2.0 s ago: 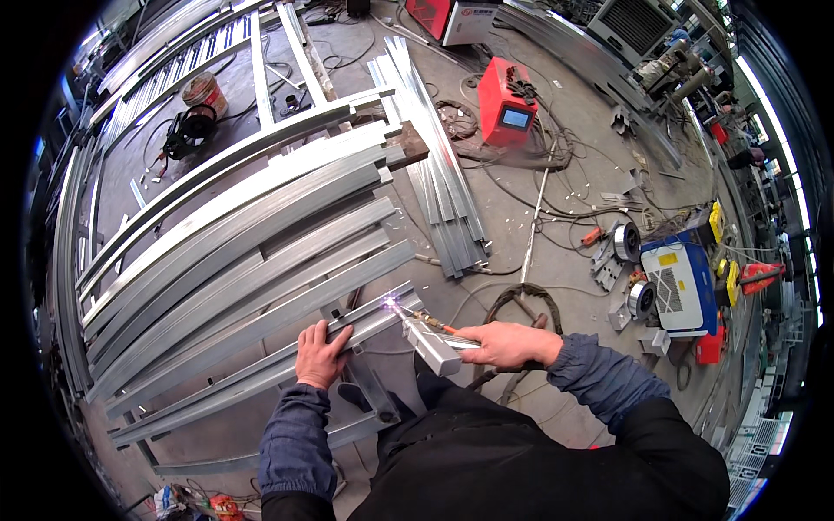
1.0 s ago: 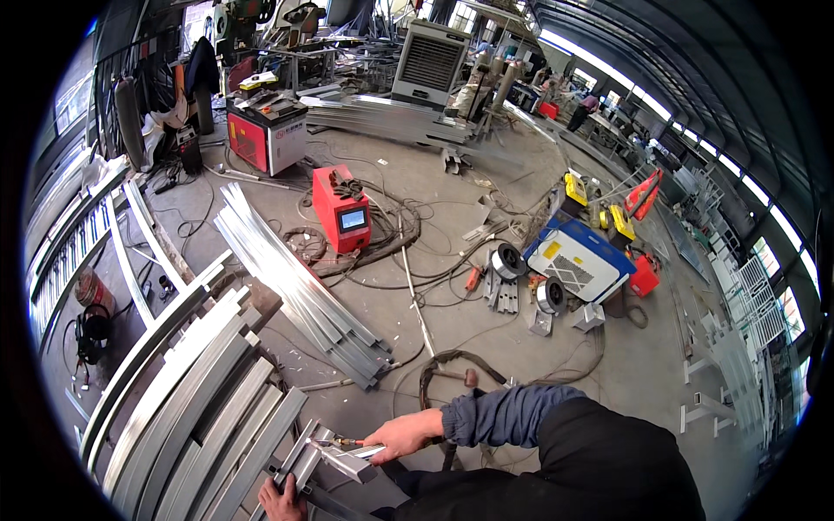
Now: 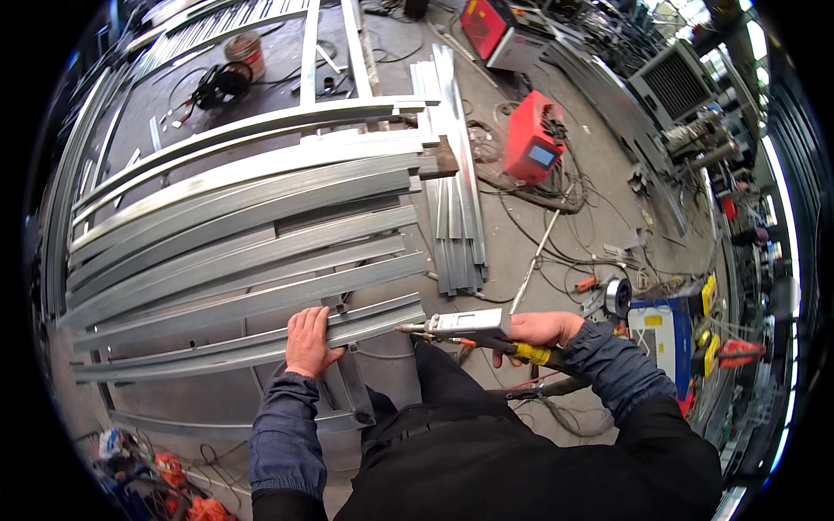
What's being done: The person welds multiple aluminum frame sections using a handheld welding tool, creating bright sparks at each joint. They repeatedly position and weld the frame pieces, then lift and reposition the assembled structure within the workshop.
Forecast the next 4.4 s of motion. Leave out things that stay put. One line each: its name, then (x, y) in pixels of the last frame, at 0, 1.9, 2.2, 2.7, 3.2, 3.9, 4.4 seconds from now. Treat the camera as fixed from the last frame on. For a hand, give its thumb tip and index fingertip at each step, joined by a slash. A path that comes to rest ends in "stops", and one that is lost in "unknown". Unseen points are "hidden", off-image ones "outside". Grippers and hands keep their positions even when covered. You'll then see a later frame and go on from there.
handheld welding gun: (470, 324) (436, 271) (437, 270) (452, 270) (450, 353) (272, 396) (290, 382)
long metal channel frame section: (261, 349) (260, 374) (260, 373) (261, 371) (248, 362) (198, 362) (198, 362)
left hand: (340, 347)/(327, 306) (336, 357)/(325, 322) (337, 356)/(325, 322) (336, 355)/(324, 319) (314, 354)/(308, 320) outside outside
right hand: (497, 336)/(485, 350) (456, 261)/(464, 275) (458, 260)/(466, 275) (477, 259)/(477, 279) (476, 350)/(460, 361) (273, 408)/(287, 395) (291, 390)/(311, 378)

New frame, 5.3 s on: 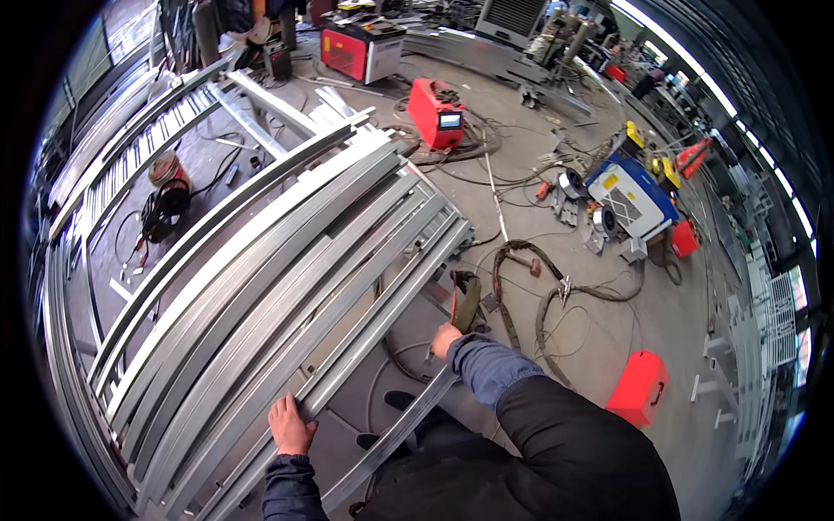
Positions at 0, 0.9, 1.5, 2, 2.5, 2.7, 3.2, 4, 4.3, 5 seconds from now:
long metal channel frame section: (326, 380) (370, 321) (343, 352) (371, 328) (371, 311) (377, 307) (389, 300) (364, 306) (387, 286) (371, 298)
left hand: (317, 425)/(290, 397) (313, 419)/(299, 410) (311, 422)/(297, 410) (363, 351)/(341, 312) (393, 322)/(376, 292) (397, 315)/(382, 285) (405, 309)/(391, 302) (393, 313)/(375, 299) (403, 312)/(379, 290) (435, 316)/(397, 269)
right hand: (440, 349)/(441, 344) (385, 325)/(361, 315) (381, 324)/(360, 314) (449, 255)/(440, 261) (437, 248)/(410, 248) (446, 248)/(421, 244) (455, 243)/(423, 238) (436, 241)/(412, 246) (449, 244)/(430, 256) (337, 376)/(312, 346)

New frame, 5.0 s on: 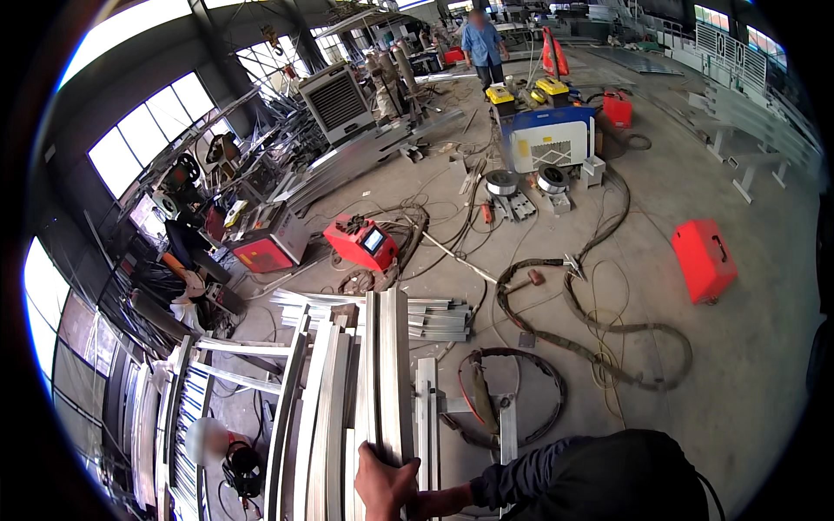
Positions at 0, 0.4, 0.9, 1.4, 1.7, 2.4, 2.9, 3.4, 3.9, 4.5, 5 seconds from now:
long metal channel frame section: (387, 462) (401, 475) (414, 485) (436, 483) (445, 483) (434, 483) (449, 488) (505, 506) (480, 510) (481, 490) (475, 489)
left hand: (417, 460)/(373, 447) outside outside outside outside outside outside outside outside outside outside
right hand: (405, 520)/(382, 509) (417, 518)/(399, 514) (422, 510)/(415, 510) (445, 489)/(442, 489) (442, 489)/(441, 490) (437, 486)/(436, 487) (446, 485)/(450, 488) (471, 496)/(484, 491) (441, 502)/(469, 491) (452, 486)/(487, 474) (446, 492)/(475, 478)

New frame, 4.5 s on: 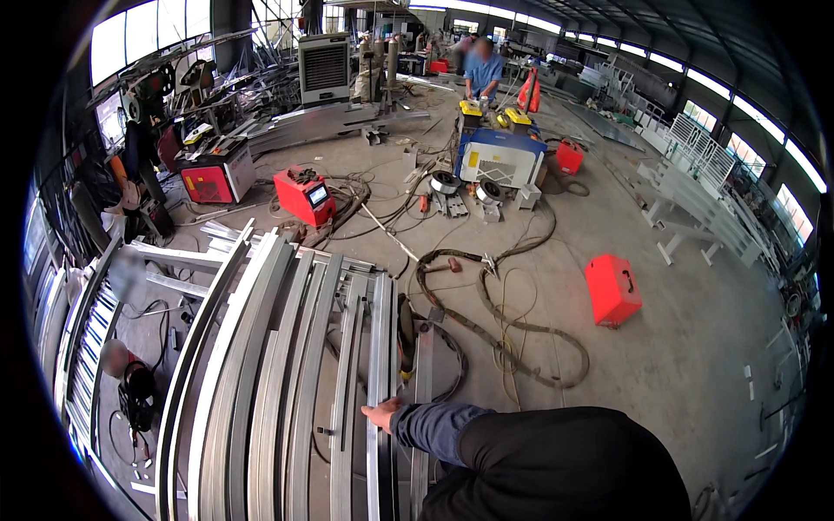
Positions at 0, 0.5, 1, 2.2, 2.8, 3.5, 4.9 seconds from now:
handheld welding gun: (405, 376) (405, 376) (405, 376) hidden (393, 389) (410, 500) hidden
long metal channel frame section: (379, 443) (373, 441) (370, 445) (380, 456) (391, 476) stops
left hand: outside outside outside (416, 488)/(380, 485) (430, 459)/(423, 463) (432, 472)/(416, 454) outside
right hand: (363, 407)/(396, 403) (358, 411)/(386, 403) (356, 414)/(390, 396) (400, 370)/(398, 370) (419, 367)/(411, 368) (453, 397)/(427, 407) unknown

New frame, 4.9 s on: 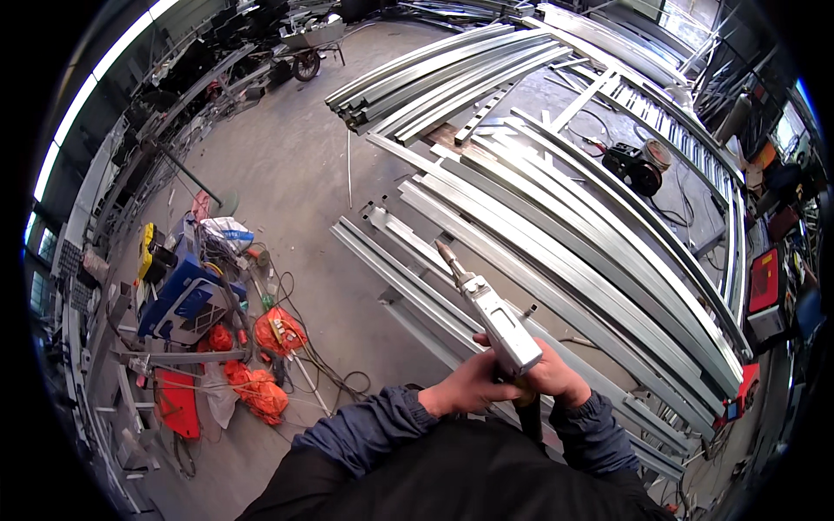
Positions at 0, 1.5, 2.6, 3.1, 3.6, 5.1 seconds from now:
handheld welding gun: (502, 326) (341, 254) (337, 253) (339, 256) (339, 257) (385, 229)
long metal channel frame section: (469, 332) (409, 279) (405, 278) (405, 281) (406, 282) (403, 292)
left hand: (516, 395)/(526, 371) (409, 283)/(409, 277) (406, 282)/(408, 275) (406, 282)/(408, 275) (406, 282)/(408, 273) (405, 303)/(415, 288)
right hand: (504, 353)/(484, 332) (345, 265)/(359, 268) (342, 265)/(358, 270) (343, 269)/(358, 271) (343, 269)/(358, 272) (394, 235)/(388, 252)

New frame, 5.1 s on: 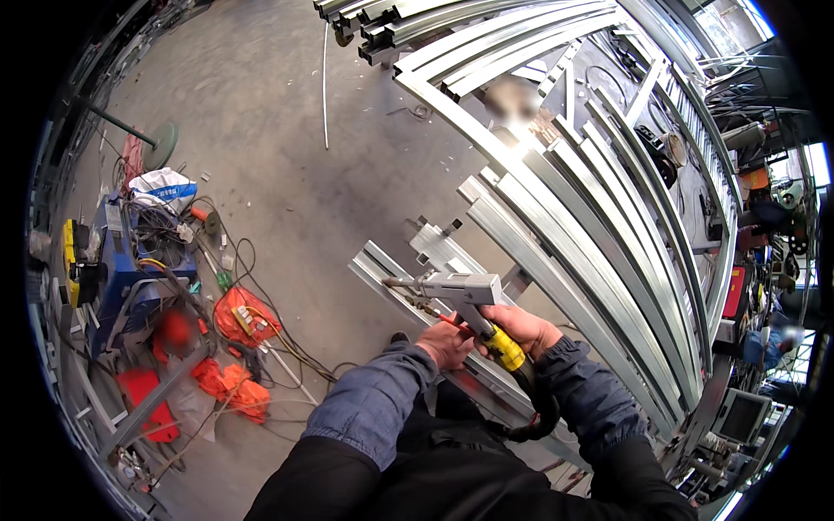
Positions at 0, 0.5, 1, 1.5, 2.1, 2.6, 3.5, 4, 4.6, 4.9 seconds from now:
handheld welding gun: (461, 289) (460, 281) (458, 282) (459, 285) (461, 288) (495, 305) (546, 455) (551, 460) stops
long metal channel frame section: (472, 363) (469, 366) (470, 368) (471, 369) (469, 368) (466, 368) (544, 400) (554, 408) stops
left hand: (463, 364)/(474, 343) (458, 366)/(471, 345) (457, 366)/(470, 344) (459, 367)/(470, 344) (458, 366)/(467, 345) (458, 366)/(472, 340) (494, 390)/(514, 355) (514, 401)/(534, 370) stops
right hand: (479, 305)/(462, 323) (477, 296)/(457, 317) (476, 296)/(455, 317) (476, 301)/(457, 318) (477, 308)/(456, 320) (511, 330)/(483, 339) (555, 477)/(549, 456) (558, 480)/(554, 461) stops

